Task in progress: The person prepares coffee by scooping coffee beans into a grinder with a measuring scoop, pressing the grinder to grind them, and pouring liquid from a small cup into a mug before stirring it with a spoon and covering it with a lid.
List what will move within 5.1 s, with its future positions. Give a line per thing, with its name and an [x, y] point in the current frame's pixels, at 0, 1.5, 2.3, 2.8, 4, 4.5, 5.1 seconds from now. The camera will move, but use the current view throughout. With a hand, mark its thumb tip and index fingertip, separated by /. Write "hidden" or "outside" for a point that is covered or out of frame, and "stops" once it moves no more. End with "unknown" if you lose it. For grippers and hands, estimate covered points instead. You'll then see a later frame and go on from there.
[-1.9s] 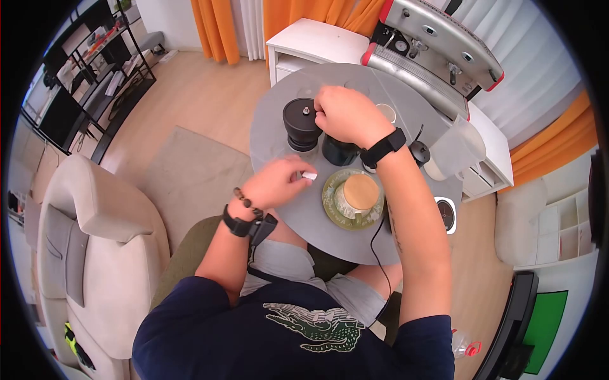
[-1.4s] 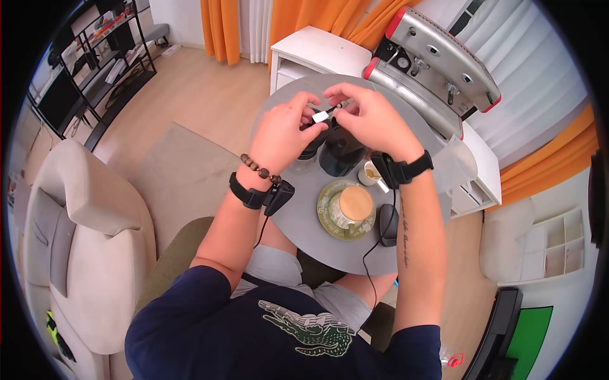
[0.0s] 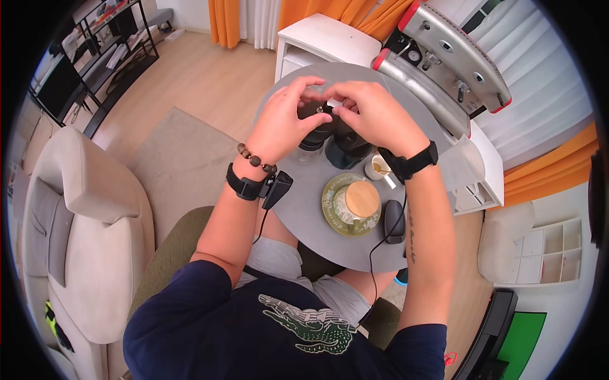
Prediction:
small silver-white grinder cap: [333, 103] [321, 106] stops
left hand: [328, 119]/[319, 83] [327, 135]/[314, 100] [326, 149]/[304, 90] [319, 152]/[308, 116] [317, 149]/[309, 124] [315, 161]/[303, 129] [310, 179]/[313, 178]
right hand: [337, 110]/[325, 97] [325, 107]/[323, 100] [335, 98]/[327, 90] [336, 109]/[322, 97] [334, 118]/[327, 101] [402, 119]/[397, 103] [450, 168]/[450, 166]

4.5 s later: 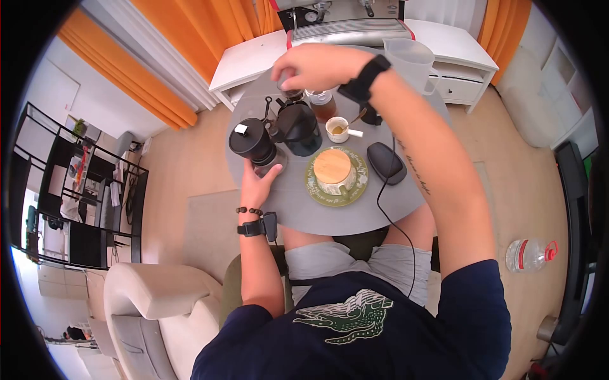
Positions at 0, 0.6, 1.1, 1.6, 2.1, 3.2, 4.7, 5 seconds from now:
left hand: [280, 166]/[257, 150] [289, 182]/[292, 179] [291, 177]/[296, 177] stops
right hand: [286, 88]/[278, 79] [387, 77]/[389, 75] [424, 65]/[440, 61] [426, 77]/[436, 68] [428, 66]/[438, 56] [330, 182]/[318, 149] [331, 186]/[320, 156] [333, 186]/[320, 156]

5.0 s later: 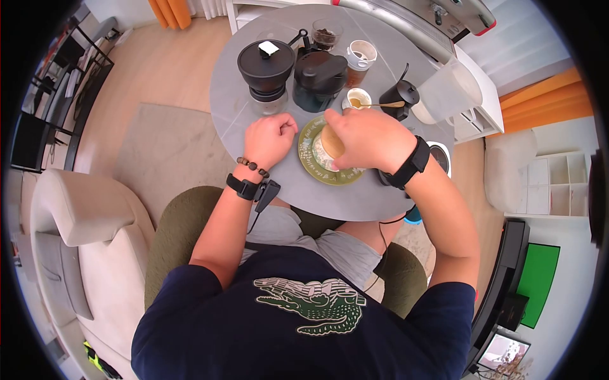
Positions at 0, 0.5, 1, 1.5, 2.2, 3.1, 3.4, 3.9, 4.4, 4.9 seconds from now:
small silver-white grinder cap: [268, 47] [268, 47] [268, 47] [268, 47] [266, 54] hidden hidden [262, 62] [257, 66] [252, 69]
left hand: [287, 128]/[292, 129] [286, 128]/[292, 130] [287, 128]/[291, 130] [268, 99]/[241, 78] [292, 104]/[268, 78] [287, 109]/[270, 83] [285, 112]/[274, 89] [278, 117]/[273, 93] [281, 122]/[274, 95] [275, 122]/[271, 94]
right hand: [340, 164]/[339, 124] [340, 165]/[337, 122] [342, 167]/[341, 125] [339, 156]/[344, 121] [265, 62]/[282, 54] [271, 67]/[269, 58] [274, 77]/[282, 63] [274, 78]/[282, 70] [281, 84]/[281, 80] [264, 85]/[273, 69]

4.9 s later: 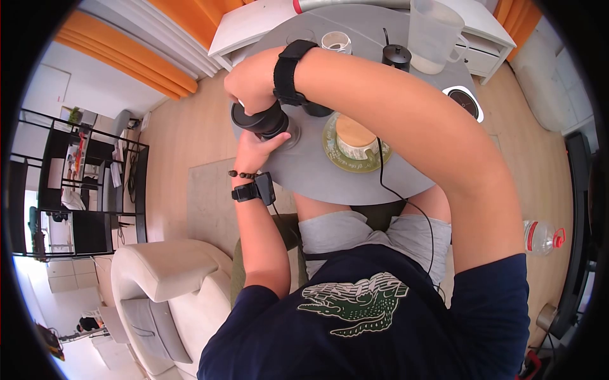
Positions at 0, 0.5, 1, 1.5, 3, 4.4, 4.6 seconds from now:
small silver-white grinder cap: [242, 103] [238, 104] [243, 99] [242, 89] stops
black conical lid with crank handle: hidden hidden hidden hidden [305, 74] [317, 51] [325, 47]
left hand: [288, 136]/[274, 114] [290, 130]/[274, 115] [296, 122]/[270, 113] [294, 115]/[269, 108] [326, 108]/[283, 94] [313, 117]/[284, 96] [307, 114]/[282, 91]
right hand: [251, 111]/[254, 95] [243, 112]/[251, 92] [231, 98]/[259, 85] [251, 93]/[264, 84] [335, 72]/[326, 68] [325, 31]/[328, 37] [333, 29]/[331, 38]

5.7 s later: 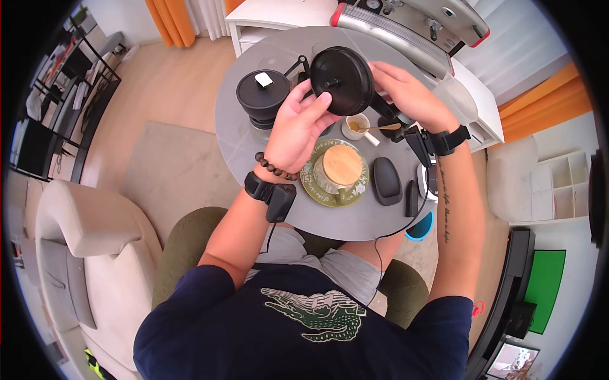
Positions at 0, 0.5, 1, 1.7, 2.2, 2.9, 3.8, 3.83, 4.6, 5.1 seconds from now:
black conical lid with crank handle: [342, 81] [342, 90] [290, 133] [275, 171] [277, 170] [304, 147] [322, 122] [322, 120] [337, 89] [346, 100]
left hand: [326, 94]/[329, 79] [327, 107]/[319, 84] [301, 180]/[272, 102] [271, 211]/[268, 140] [273, 212]/[269, 138] [309, 194]/[284, 115] [344, 168]/[299, 92] [346, 166]/[299, 88] [299, 83]/[335, 83] [325, 99]/[344, 80]
right hand: [367, 67]/[355, 72] [351, 76]/[344, 73] [312, 95]/[306, 99] [338, 61]/[340, 65] [339, 63]/[337, 67] [315, 120]/[322, 110] [342, 90]/[356, 98] [341, 93]/[355, 102] [353, 105]/[356, 85] [359, 125]/[362, 81]

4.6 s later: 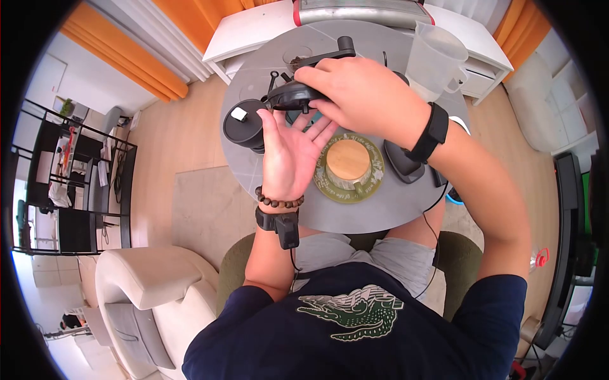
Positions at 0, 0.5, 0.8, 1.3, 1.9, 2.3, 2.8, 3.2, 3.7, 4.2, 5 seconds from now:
black conical lid with crank handle: [297, 94] [304, 103] [311, 109] [308, 108] [309, 82] [300, 102] [304, 104] [305, 105] [305, 108] [303, 105] [300, 118]
left hand: [256, 108]/[298, 88] [281, 113]/[300, 82] [289, 126]/[299, 83] [276, 125]/[300, 86] [295, 154]/[293, 147] [304, 156]/[301, 147] [307, 156]/[305, 146] [311, 156]/[292, 133] [315, 158]/[292, 131] [315, 158]/[290, 131] [268, 146]/[228, 141]
right hand: [319, 102]/[312, 82] [323, 121]/[307, 78] [328, 101]/[320, 73] [319, 85]/[317, 74] [312, 62]/[310, 50] [295, 86]/[296, 77] [301, 90]/[301, 79] [301, 90]/[304, 81] [301, 90]/[316, 84] [329, 102]/[335, 87] [245, 109]/[254, 90]

